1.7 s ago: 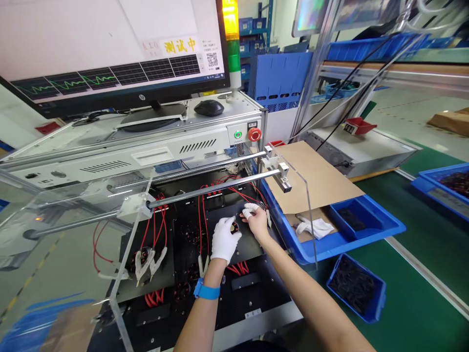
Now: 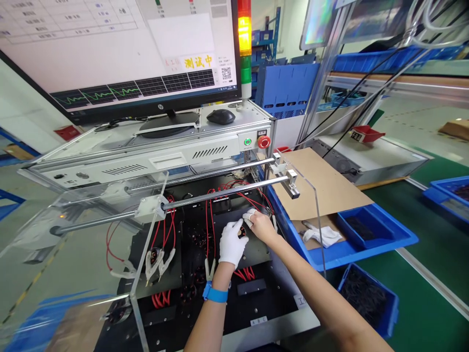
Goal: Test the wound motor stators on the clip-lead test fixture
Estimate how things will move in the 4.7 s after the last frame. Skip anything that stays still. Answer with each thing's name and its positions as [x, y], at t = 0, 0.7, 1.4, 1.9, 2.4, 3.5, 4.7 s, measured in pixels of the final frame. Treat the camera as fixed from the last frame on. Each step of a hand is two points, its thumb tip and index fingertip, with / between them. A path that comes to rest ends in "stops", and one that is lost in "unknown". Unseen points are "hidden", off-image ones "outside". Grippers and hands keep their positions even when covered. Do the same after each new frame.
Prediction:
copper-wound motor stator: [243, 231] [240, 233] [238, 233] [237, 234] [237, 234] [235, 234] [234, 236]
white test clip on red lead: [275, 223] [275, 223] [275, 223] [272, 217] [269, 211] [253, 237] [238, 244]
left hand: [245, 237]/[242, 220] [245, 239]/[229, 216] [242, 238]/[227, 220] [235, 231]/[236, 226] [224, 240]/[225, 230] [242, 246]/[246, 244] [221, 265]/[221, 262]
right hand: [248, 220]/[243, 217] [236, 227]/[234, 227] [239, 229]/[233, 233] [249, 220]/[247, 217] [262, 210]/[260, 202] [247, 216]/[250, 220] [236, 249]/[228, 249]

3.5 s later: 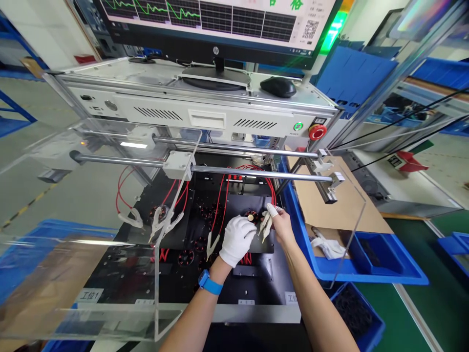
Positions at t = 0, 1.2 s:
white test clip on red lead: [266, 226] [249, 228]
left hand: [254, 231]/[258, 231] [225, 242]/[225, 239]
right hand: [268, 204]/[268, 209] [248, 232]/[239, 230]

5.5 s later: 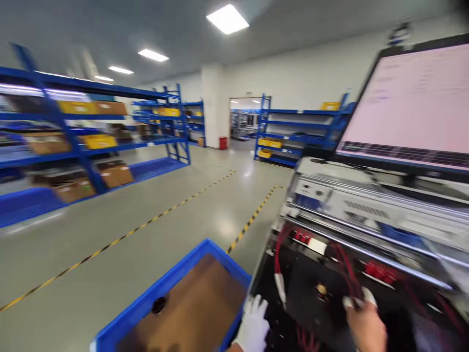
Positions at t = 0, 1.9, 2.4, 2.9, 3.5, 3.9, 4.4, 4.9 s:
copper-wound motor stator: hidden hidden [334, 285] [323, 284] [332, 288] stops
white test clip on red lead: [359, 303] hidden [364, 329] stops
white test clip on red lead: [353, 303] hidden [355, 323] stops

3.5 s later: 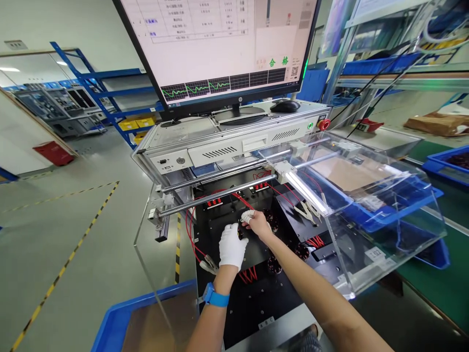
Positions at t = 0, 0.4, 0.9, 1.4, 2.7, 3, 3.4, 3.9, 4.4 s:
left hand: [245, 240]/[237, 226] [243, 239]/[239, 224] [243, 239]/[239, 224] [242, 239]/[239, 224] [242, 241]/[228, 216] [242, 239]/[227, 217] [237, 238]/[236, 226] [220, 245]/[222, 242] [218, 247]/[219, 244]
right hand: [243, 217]/[242, 217] [242, 216]/[242, 216] [241, 216]/[240, 217] [240, 220]/[240, 222] [237, 228]/[235, 229] [236, 231]/[235, 232] [233, 230]/[236, 227] [236, 240]/[239, 249] [235, 239]/[231, 237]

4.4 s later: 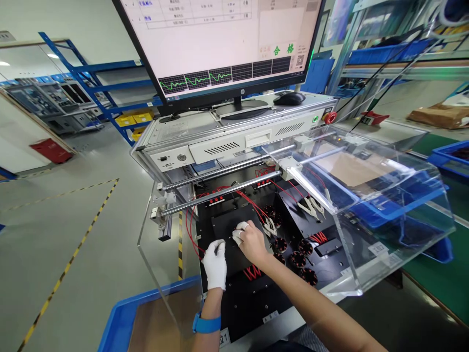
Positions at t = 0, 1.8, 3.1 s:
white test clip on red lead: [270, 227] [256, 228] [262, 226]
left hand: [222, 244]/[223, 241] [254, 243]/[255, 243] [229, 252]/[221, 237]
right hand: [239, 236]/[235, 234] [252, 213]/[251, 213] [261, 212]/[261, 212]

